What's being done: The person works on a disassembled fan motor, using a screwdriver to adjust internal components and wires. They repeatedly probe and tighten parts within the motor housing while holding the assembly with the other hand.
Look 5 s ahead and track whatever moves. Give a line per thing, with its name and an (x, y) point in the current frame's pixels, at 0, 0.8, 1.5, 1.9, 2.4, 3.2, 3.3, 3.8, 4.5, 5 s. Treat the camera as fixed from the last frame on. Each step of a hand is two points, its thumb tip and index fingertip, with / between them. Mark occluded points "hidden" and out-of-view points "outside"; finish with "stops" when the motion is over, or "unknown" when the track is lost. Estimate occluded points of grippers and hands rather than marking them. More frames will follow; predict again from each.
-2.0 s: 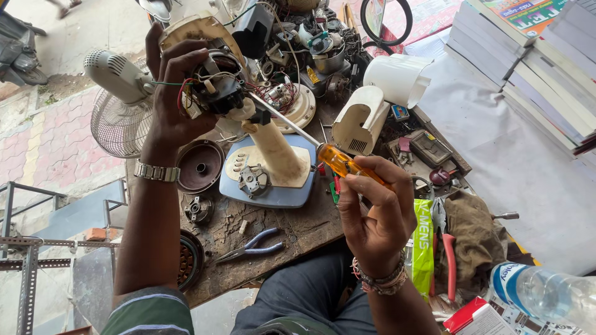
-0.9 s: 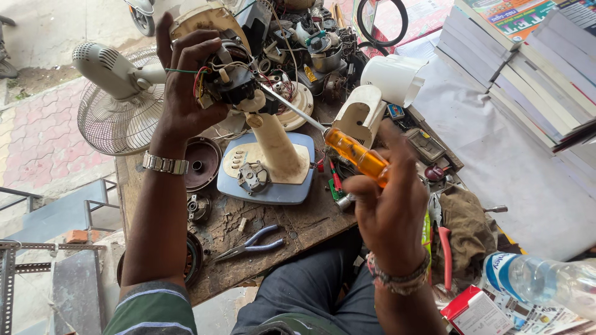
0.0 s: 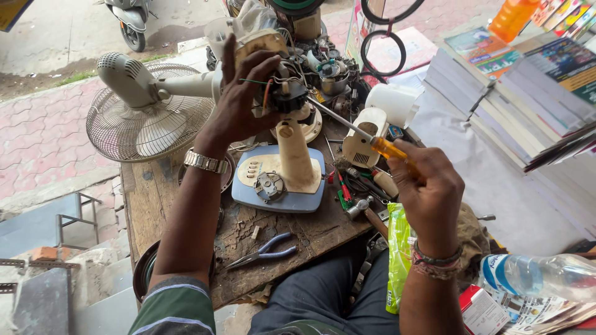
orange-handled screwdriver: (377, 143) (330, 166) (334, 166) (333, 167) (330, 172) (327, 175) (332, 179) (327, 179) (328, 172) (323, 171)
disassembled table fan with exposed motor: (285, 88) (268, 82) (267, 85) (267, 83) (264, 86) (268, 88) (266, 87) (265, 86) (259, 84) (257, 81)
left hand: (284, 112)/(278, 58) (269, 115)/(260, 55) (262, 121)/(257, 59) (262, 119)/(259, 58) (259, 121)/(257, 62) (264, 131)/(260, 66) (264, 130)/(260, 64) (262, 120)/(261, 65) (250, 104)/(258, 64) (255, 93)/(256, 66)
right hand: (391, 160)/(400, 143) (335, 185)/(343, 163) (338, 192)/(352, 171) (337, 194)/(352, 171) (332, 191)/(343, 169) (328, 199)/(342, 172) (334, 188)/(339, 178) (330, 179)/(330, 181) (327, 195)/(345, 172) (325, 194)/(340, 176)

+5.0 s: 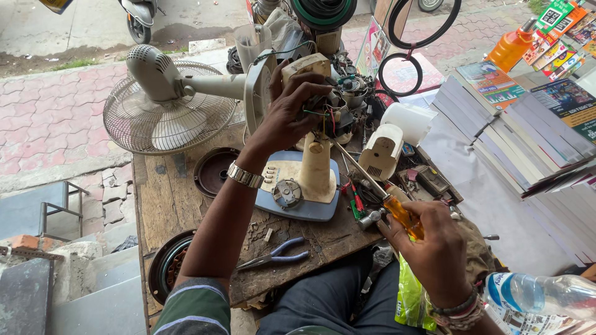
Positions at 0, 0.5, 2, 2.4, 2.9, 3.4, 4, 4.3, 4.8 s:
orange-handled screwdriver: (388, 199) (382, 198) (370, 202) (379, 192) (392, 187) (399, 186) (336, 223) (320, 233) (315, 228)
disassembled table fan with exposed motor: (326, 106) (321, 107) (314, 103) (312, 101) (316, 102) (319, 104) (327, 96) (339, 83) (336, 82)
left hand: (322, 117)/(328, 92) (316, 123)/(326, 92) (315, 118)/(322, 89) (315, 119)/(320, 91) (318, 121)/(322, 93) (321, 124)/(326, 94) (309, 100)/(331, 78) (328, 87)/(344, 61) (328, 82)/(343, 57)
right hand: (389, 221)/(407, 205) (390, 215)/(402, 200) (371, 222)/(387, 208) (383, 211)/(401, 197) (391, 205)/(405, 190) (394, 200)/(403, 186) (371, 240)/(371, 226) (321, 242)/(325, 228) (348, 154)/(350, 157)

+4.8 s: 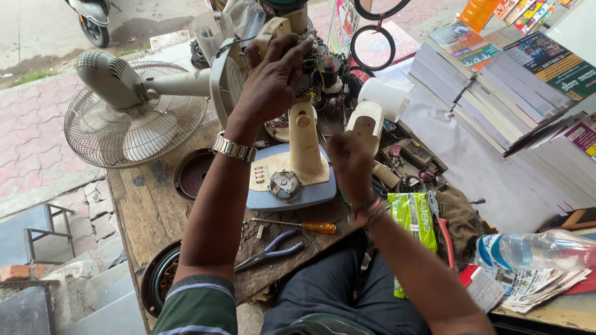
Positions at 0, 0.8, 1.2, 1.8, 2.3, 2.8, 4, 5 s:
disassembled table fan with exposed motor: (307, 69) (312, 68) (312, 66) (315, 65) (316, 67) (319, 65) (314, 64) (312, 64)
left hand: (298, 71)/(310, 41) (311, 92)/(313, 39) (318, 90)/(314, 40) (325, 69)/(313, 41) (314, 58)/(313, 39) (315, 60)/(312, 42) (315, 65)/(309, 44) (312, 67)/(306, 43)
right hand: (330, 143)/(333, 146) (316, 107)/(320, 96) (321, 121)/(316, 107) (335, 97)/(355, 74) (322, 91)/(334, 55) (336, 85)/(333, 59) (330, 102)/(333, 87) (316, 97)/(320, 83)

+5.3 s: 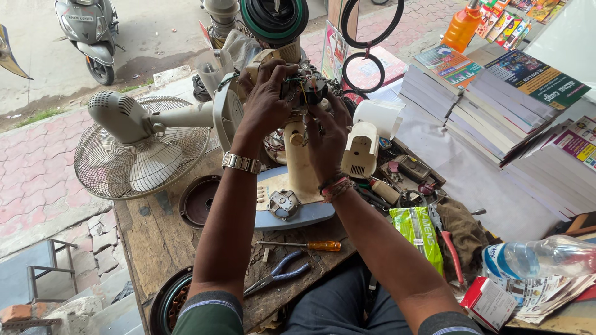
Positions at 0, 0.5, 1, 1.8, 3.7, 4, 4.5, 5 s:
disassembled table fan with exposed motor: (304, 87) (306, 89) (305, 91) (303, 91) (314, 96) (308, 83) stops
small green screwdriver: hidden hidden hidden hidden hidden hidden (391, 135) (349, 106)
left hand: (299, 93)/(296, 69) (301, 88)/(299, 70) (304, 89)/(298, 73) (305, 90)/(297, 72) (306, 91)/(306, 75) (313, 82)/(308, 68) stops
right hand: (310, 117)/(310, 106) (317, 120)/(314, 107) (311, 122)/(315, 111) (307, 118)/(314, 108) (370, 184)/(365, 182) (367, 177)/(362, 174) (394, 133)/(394, 132) (363, 106)/(363, 103)

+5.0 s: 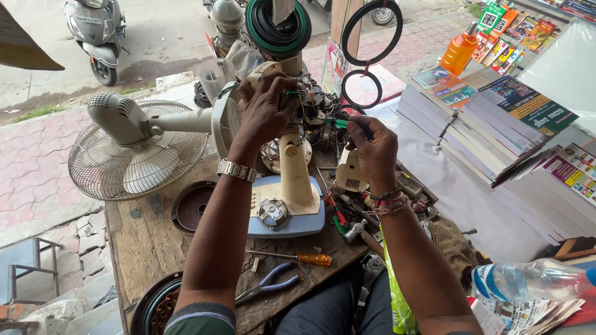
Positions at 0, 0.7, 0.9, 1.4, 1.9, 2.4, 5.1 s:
disassembled table fan with exposed motor: (296, 99) (293, 98) (293, 98) (293, 99) (294, 100) (290, 100) (289, 117)
small green screwdriver: (335, 123) (324, 122) (322, 119) (319, 121) (321, 120) (317, 120) (349, 209)
left hand: (300, 102)/(295, 85) (297, 100)/(293, 83) (296, 100)/(293, 84) (295, 102)/(292, 80) (296, 103)/(293, 81) (290, 110)/(287, 104) (288, 118)/(286, 102)
right hand: (349, 124)/(350, 121) (339, 125)/(338, 120) (334, 124)/(335, 115) (331, 128)/(331, 117) (333, 126)/(331, 114) (329, 125)/(328, 114) (309, 256)/(309, 249)

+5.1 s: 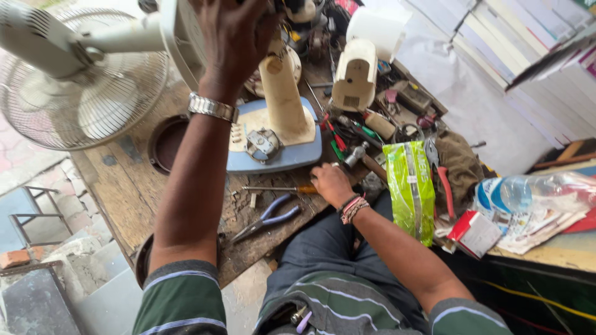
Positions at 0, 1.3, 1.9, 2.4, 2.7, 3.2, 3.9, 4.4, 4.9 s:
disassembled table fan with exposed motor: (277, 11) outside outside outside outside outside outside outside outside
left hand: (277, 13)/outside outside (272, 2)/outside (274, 7)/outside (274, 9)/outside (274, 7)/outside (276, 8)/outside (279, 8)/outside (285, 10)/outside
right hand: (312, 182)/(312, 175) (284, 18)/(288, 5) (282, 17)/(286, 5) (290, 24)/(291, 12) (286, 25)/(287, 16) (284, 21)/(288, 11) (283, 26)/(287, 10) (299, 47)/(302, 20) unknown

